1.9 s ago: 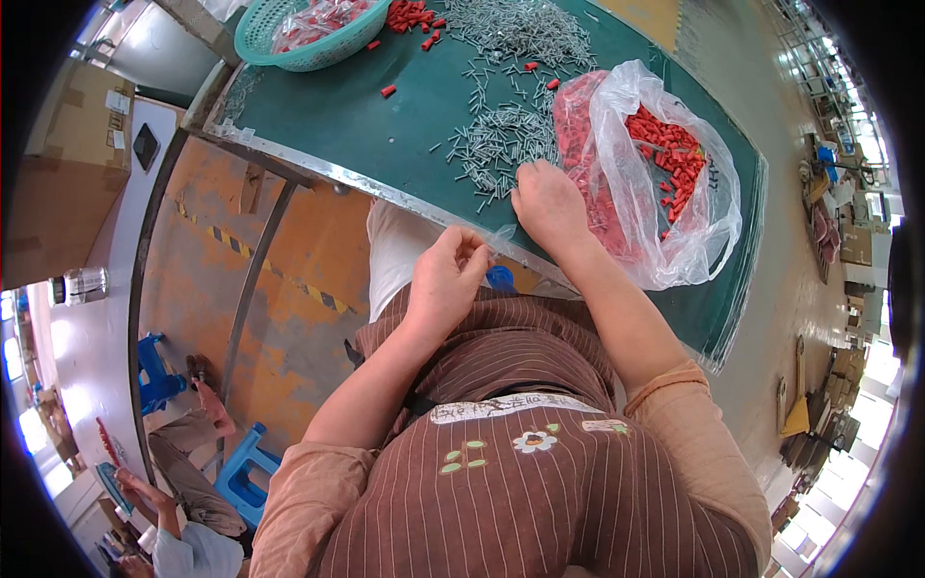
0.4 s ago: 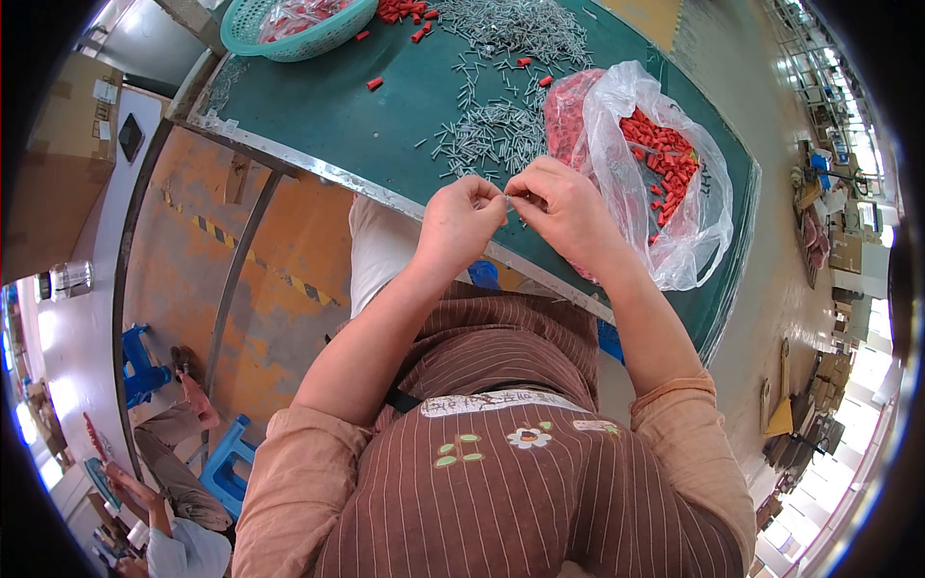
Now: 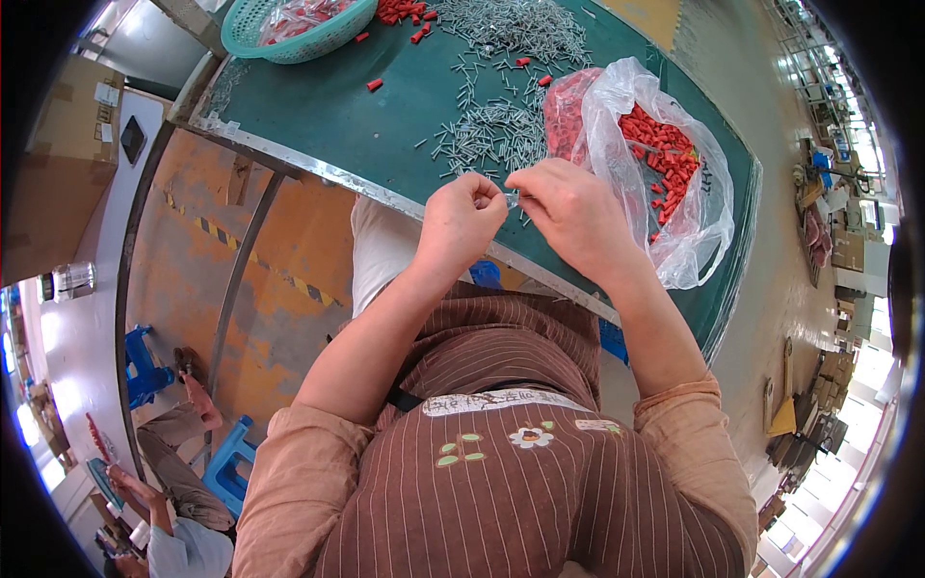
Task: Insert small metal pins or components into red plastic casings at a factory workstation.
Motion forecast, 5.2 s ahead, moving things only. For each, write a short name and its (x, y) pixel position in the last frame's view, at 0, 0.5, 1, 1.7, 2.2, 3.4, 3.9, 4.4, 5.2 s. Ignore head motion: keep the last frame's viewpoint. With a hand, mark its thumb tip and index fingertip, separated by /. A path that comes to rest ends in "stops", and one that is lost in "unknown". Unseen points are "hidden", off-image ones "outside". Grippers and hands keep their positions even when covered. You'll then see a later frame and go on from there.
small clear zip bag: (509, 201) (478, 193) (484, 185) (528, 203) (517, 217) (510, 223) (561, 219) (548, 219) (539, 211)
left hand: (501, 202)/(495, 203) (466, 193)/(464, 196) (472, 185)/(467, 188) (517, 199)/(512, 204) (503, 206)/(498, 206) (498, 215)/(493, 218) (551, 212)/(542, 213) (543, 213)/(536, 217) (532, 206)/(528, 211)
right hand: (529, 199)/(520, 184) (523, 218)/(517, 209) (517, 209)/(520, 201) (545, 211)/(541, 200) (631, 202)/(635, 190) (624, 207)/(627, 206) (578, 231)/(582, 213) (618, 227)/(615, 215) (649, 198)/(648, 192)

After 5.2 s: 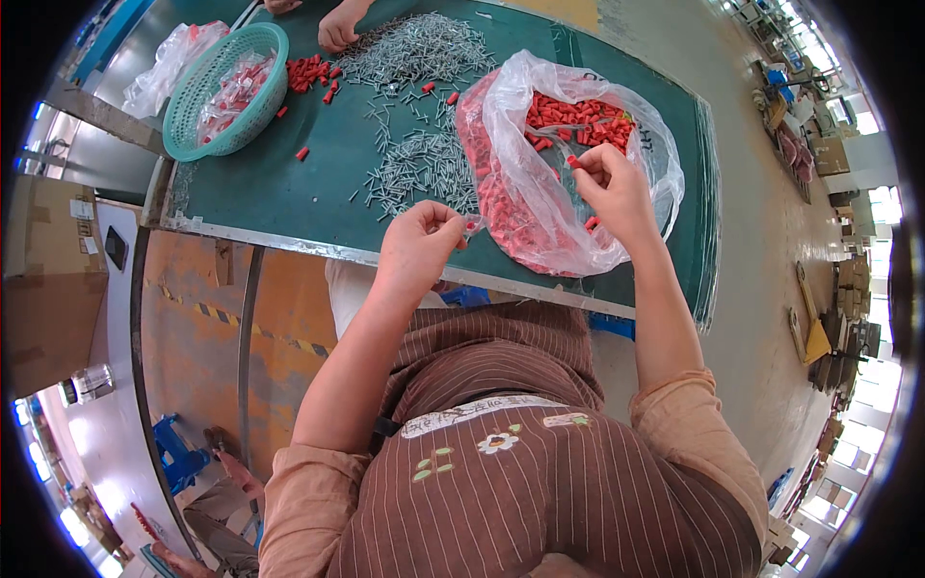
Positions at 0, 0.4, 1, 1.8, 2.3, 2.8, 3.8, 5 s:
small clear zip bag: (471, 225) (494, 235) (492, 238) (509, 243) (510, 227) (502, 236) (507, 246) hidden
red plastic casing: (574, 162) (500, 231) (501, 237) (503, 244) (510, 230) hidden hidden hidden
left hand: (462, 223)/(462, 229) (483, 229)/(476, 229) (488, 224)/(484, 230) (509, 252)/(501, 248) (496, 228)/(494, 228) (491, 237)/(489, 239) (495, 247)/(493, 247) (539, 200)/(552, 189)
right hand: (579, 177)/(579, 172) (516, 237)/(524, 225) (511, 239)/(506, 227) (524, 247)/(525, 237) (529, 231)/(527, 204) (517, 241)/(513, 217) (523, 247)/(522, 223) (580, 266)/(583, 243)

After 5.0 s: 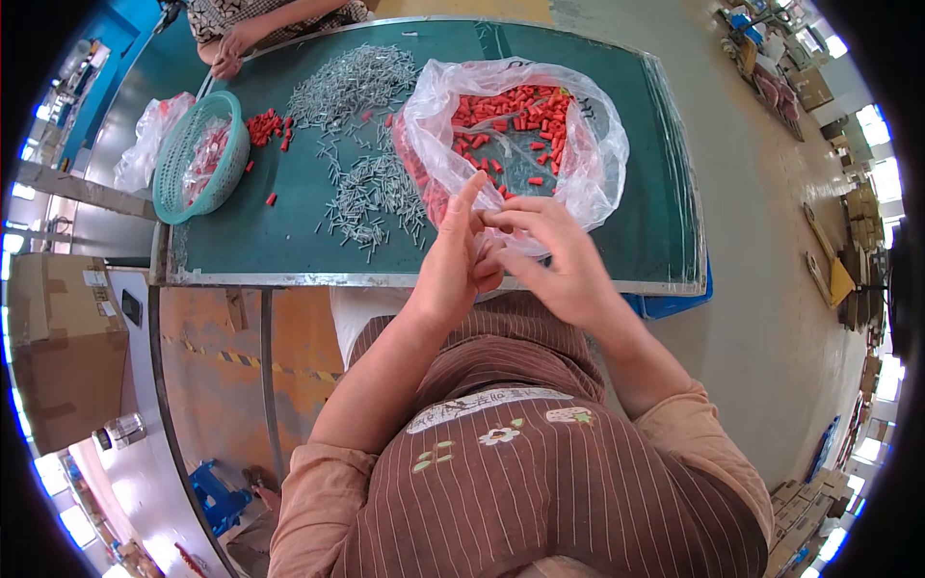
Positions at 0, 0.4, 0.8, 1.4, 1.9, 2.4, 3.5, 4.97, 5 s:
small clear zip bag: (491, 237) (475, 240) (450, 241) (448, 239) (450, 255) (444, 245) (442, 258) (363, 283) (364, 282)
left hand: (453, 196)/(482, 183) (478, 248)/(473, 217) (440, 234)/(455, 244) (436, 238)/(434, 230) (461, 256)/(453, 245) (441, 252)/(437, 238) (442, 269)/(435, 268) (355, 284)/(358, 286) (355, 284)/(358, 286)
right hand: (515, 250)/(512, 227) (494, 236)/(495, 235) (457, 236)/(449, 228) (457, 239)/(459, 236) (457, 244)/(458, 244) (454, 250)/(457, 250) (448, 260)/(448, 254) (393, 210)/(396, 209) (391, 208)/(395, 207)

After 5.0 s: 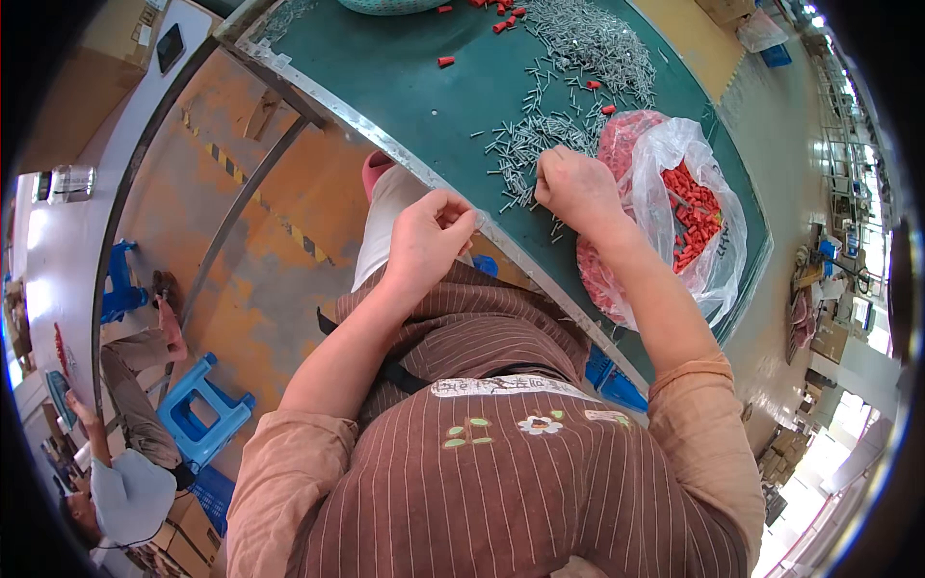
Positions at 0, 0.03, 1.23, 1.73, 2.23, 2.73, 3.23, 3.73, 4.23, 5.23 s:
small clear zip bag: (481, 220) (482, 219) (500, 209) (522, 210) (553, 219) (563, 219) (560, 208) (567, 204) (589, 224) (592, 226)
pinch of small metal pins: hidden hidden hidden (528, 204) (556, 213) (564, 220) (564, 212) (572, 208) hidden hidden
left hand: (473, 215)/(472, 217) (473, 215)/(471, 217) (493, 206)/(487, 210) (514, 208)/(509, 209) (548, 212)/(543, 214) (552, 205)/(546, 206) (548, 198)/(543, 202) (556, 196)/(549, 200) (586, 219)/(578, 217) (587, 215)/(579, 220)
right hand: (548, 176)/(552, 178) (549, 173)/(553, 175) (544, 205)/(548, 205) (533, 217)/(537, 204) (566, 225)/(567, 212) (652, 206)/(656, 190) (643, 202)/(646, 191) (662, 217)/(665, 204) (600, 229)/(593, 216) (609, 235)/(610, 224)

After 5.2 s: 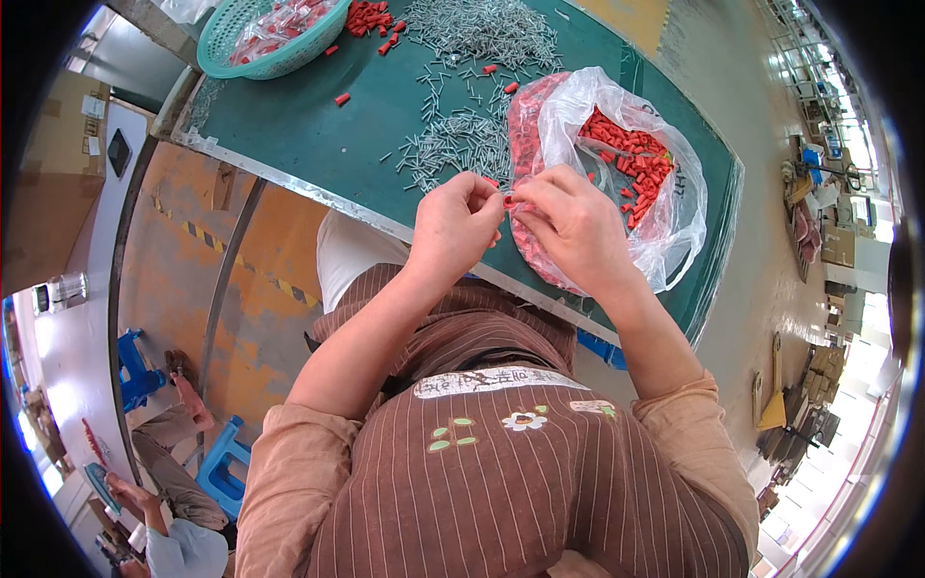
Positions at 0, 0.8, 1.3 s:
small clear zip bag: (509, 210) (524, 198) (527, 205)
right hand: (524, 213)/(523, 203) (542, 188)/(535, 192) (548, 214)/(549, 207)

